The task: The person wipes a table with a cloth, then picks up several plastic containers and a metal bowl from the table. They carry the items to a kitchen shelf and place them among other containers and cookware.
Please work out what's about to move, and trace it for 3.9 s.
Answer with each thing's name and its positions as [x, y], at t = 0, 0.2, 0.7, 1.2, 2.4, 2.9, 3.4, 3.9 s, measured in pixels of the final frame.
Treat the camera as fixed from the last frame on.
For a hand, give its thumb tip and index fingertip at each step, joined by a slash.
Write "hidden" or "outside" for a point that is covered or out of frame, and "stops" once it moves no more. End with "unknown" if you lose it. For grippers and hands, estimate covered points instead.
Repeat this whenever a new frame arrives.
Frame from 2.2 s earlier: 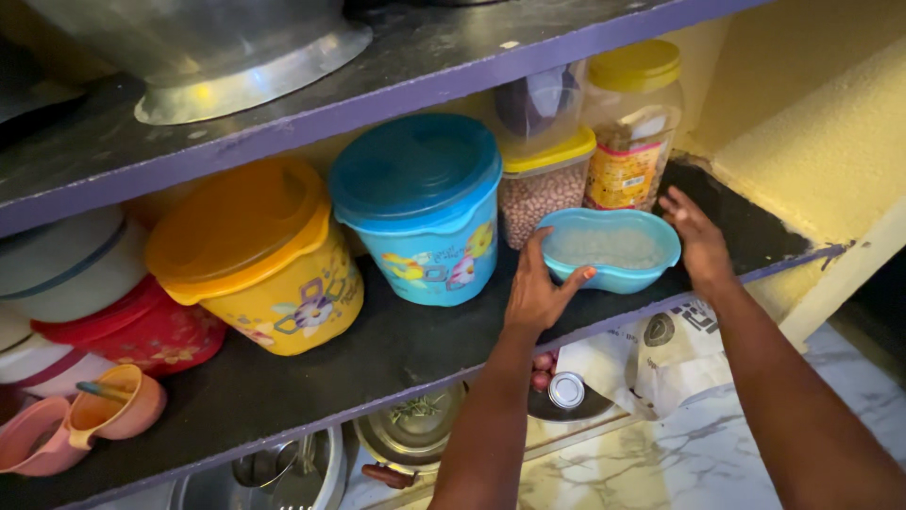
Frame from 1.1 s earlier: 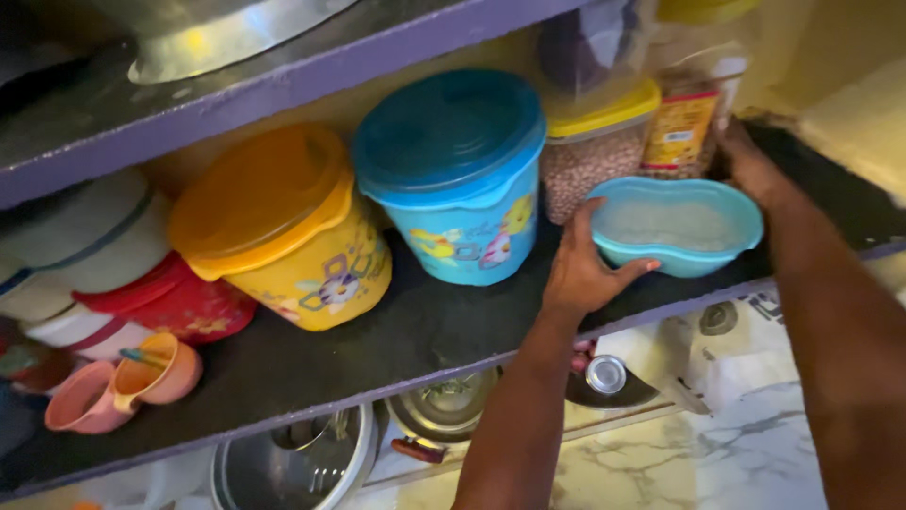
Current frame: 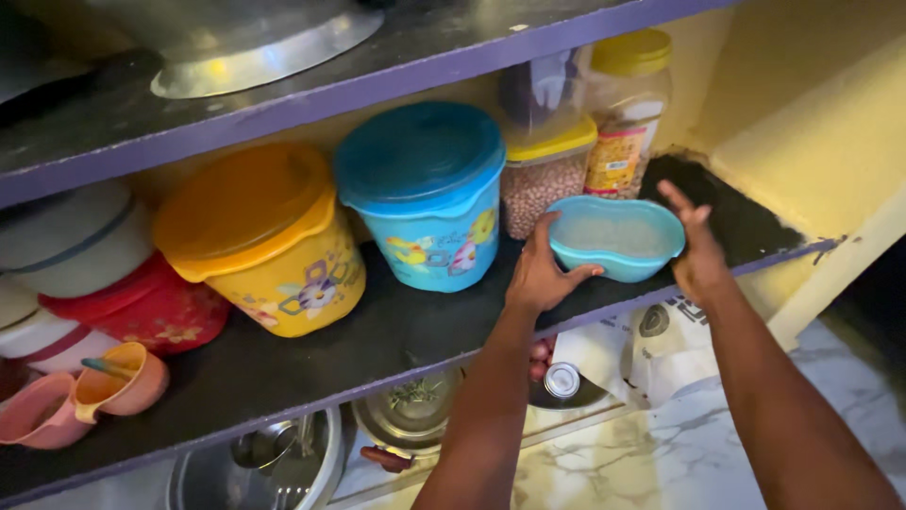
light blue oval lidded box: [614, 237] [618, 236] [618, 246] [600, 237] [433, 127] stops
left hand: [600, 271]/[554, 210] [601, 270]/[551, 209] [580, 312]/[568, 261] [496, 254]/[468, 199] [440, 230]/[378, 175] [505, 275]/[462, 210] [567, 307]/[564, 261] [567, 306]/[565, 270]
right hand: [699, 211]/[664, 191] [647, 266]/[663, 213] [622, 293]/[669, 243] [602, 268]/[652, 209] [427, 174]/[515, 85] [574, 272]/[604, 219] [589, 307]/[602, 261] [625, 310]/[598, 272]

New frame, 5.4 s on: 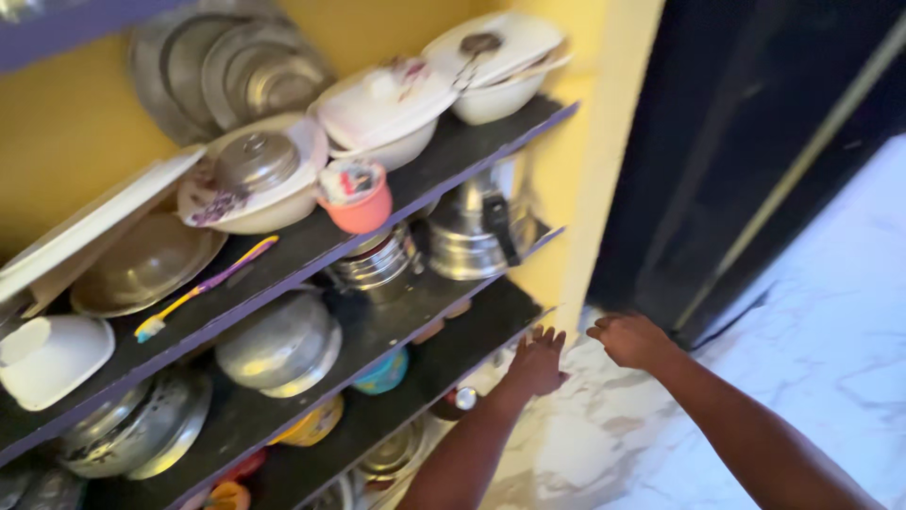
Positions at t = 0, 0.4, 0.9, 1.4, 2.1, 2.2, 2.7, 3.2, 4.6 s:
left hand: [566, 380]/[559, 332] [758, 318]/[757, 252] outside outside outside outside outside outside outside
right hand: [612, 346]/[598, 338] [832, 311]/[797, 291] outside outside outside outside outside outside outside

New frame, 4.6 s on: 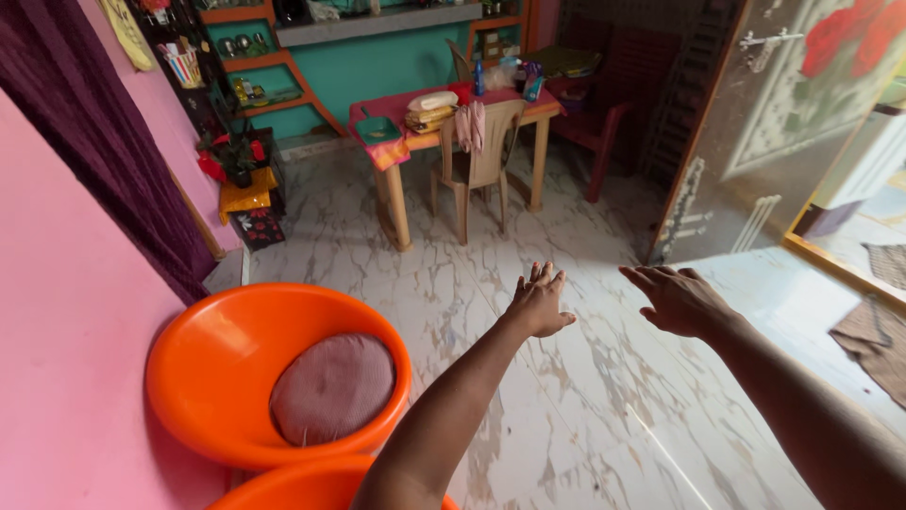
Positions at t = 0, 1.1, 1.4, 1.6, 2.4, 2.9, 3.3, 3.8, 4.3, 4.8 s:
dark round tub with clear lid: hidden [526, 79] [526, 79] [526, 79] [526, 79] [526, 79] [526, 79] [526, 79] [525, 78] [523, 42]
left hand: [574, 319]/[560, 269] [543, 126]/[531, 105] [514, 110]/[501, 93] [508, 95]/[497, 79] [523, 68]/[514, 56] [515, 69]/[506, 59] [514, 64]/[507, 54] [516, 61]/[510, 56] [518, 68]/[509, 67] [518, 37]/[507, 44]
right hand: [642, 312]/[624, 265] [583, 108]/[573, 87] [551, 98]/[540, 81] [545, 82]/[535, 68] [555, 59]/[549, 47] [542, 61]/[535, 53] [537, 48]/[532, 42] [533, 71]/[528, 63] [526, 78]/[526, 79] [519, 34]/[517, 36]

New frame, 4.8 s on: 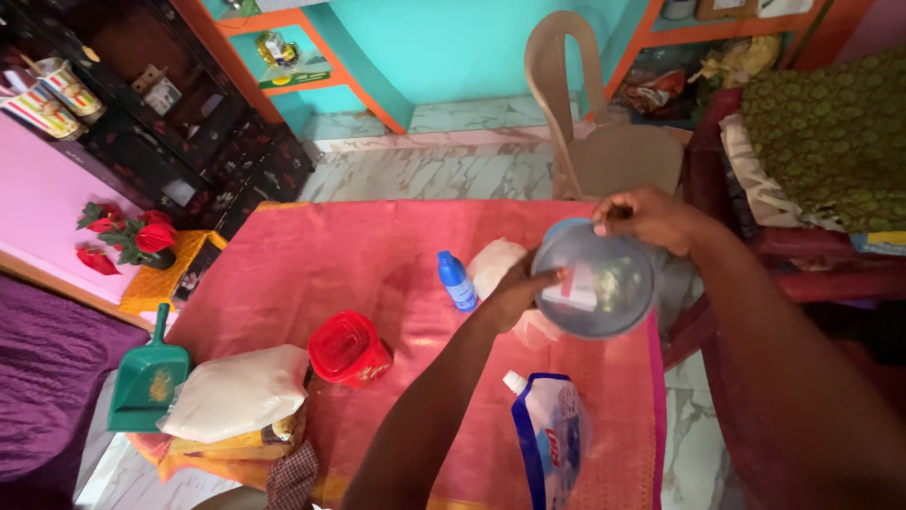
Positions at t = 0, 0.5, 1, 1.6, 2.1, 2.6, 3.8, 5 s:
dark round tub with clear lid: [595, 278] [506, 243] [480, 248] [258, 308] outside hidden hidden hidden
clear plastic jar with blue lid: [563, 229] [580, 253] [575, 234] [356, 231] outside hidden hidden hidden
left hand: [560, 273]/[545, 244] [483, 244]/[473, 245] [457, 252]/[445, 252] [218, 337]/[233, 327] outside unknown
right hand: [600, 231]/[596, 225] [578, 287]/[583, 233] [584, 227]/[583, 216] [363, 268]/[354, 209] outside unknown

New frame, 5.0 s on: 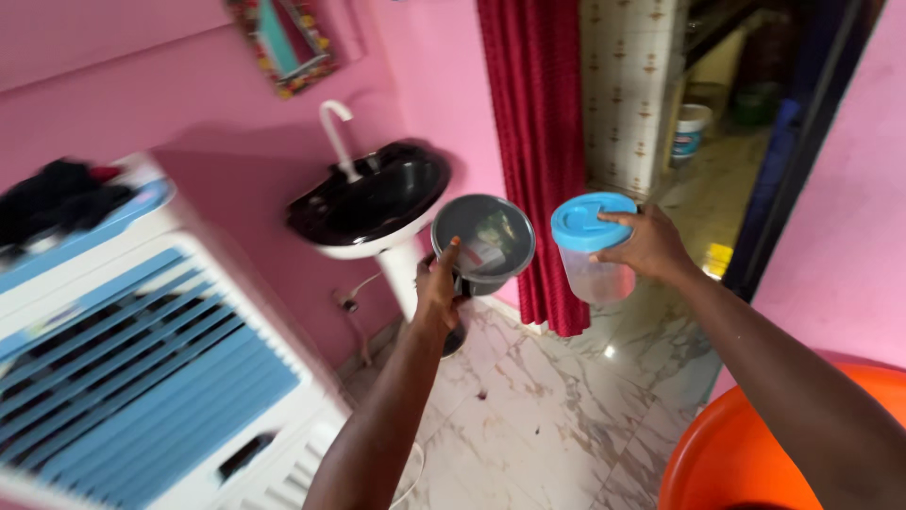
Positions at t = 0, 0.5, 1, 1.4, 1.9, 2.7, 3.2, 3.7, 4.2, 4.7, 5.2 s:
dark round tub with clear lid: [481, 241] [601, 132] [629, 84] [649, 46] [680, 20] outside outside outside [866, 46] [876, 86] [885, 92]
clear plastic jar with blue lid: [595, 245] [673, 160] [677, 104] [700, 65] [725, 36] [788, 13] [854, 9] [884, 29] [901, 90] outside outside
left hand: [456, 241]/[439, 252] [580, 122]/[561, 139] [615, 79]/[598, 96] [636, 45]/[626, 63] [669, 20]/[657, 38] outside/[730, 11] outside [840, 2]/[833, 19] [853, 58]/[844, 74] [860, 98]/[851, 114] [867, 105]/[863, 119]
right hand: [596, 262]/[604, 215] [662, 156]/[680, 131] [669, 100]/[682, 80] [690, 65]/[705, 46] [716, 35]/[729, 18] [776, 6]/outside [843, 1]/outside [871, 20]/[896, 9] [888, 79]/outside outside outside

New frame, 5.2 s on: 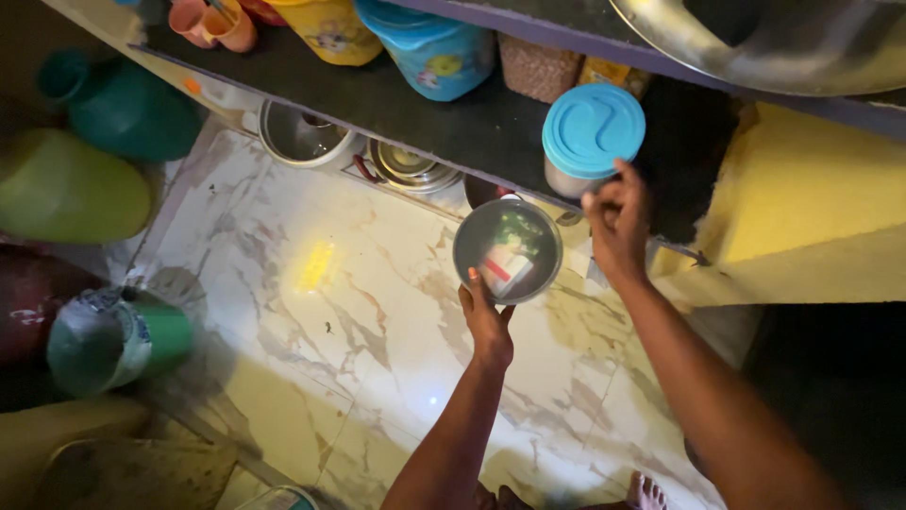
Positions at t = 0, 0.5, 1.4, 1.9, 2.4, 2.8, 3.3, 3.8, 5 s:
dark round tub with clear lid: [507, 252] [640, 244] [698, 133] stops
clear plastic jar with blue lid: [590, 139] [590, 139] [590, 139] [603, 145] [647, 166] hidden hidden hidden [726, 99]
left hand: [472, 274]/[476, 270] [596, 262]/[568, 229] [571, 232]/[545, 176] [547, 222]/[554, 164] [570, 220]/[564, 180] [601, 221]/[580, 194] [609, 214]/[582, 185] [610, 212]/[584, 180] [584, 237]/[562, 198]
right hand: [577, 206]/[620, 162] [668, 249]/[673, 228] [588, 219]/[646, 163] [571, 184]/[647, 140] [602, 200]/[692, 177] [682, 145]/[751, 138] [636, 170]/[673, 150] [631, 158]/[667, 141] [610, 202]/[611, 176]

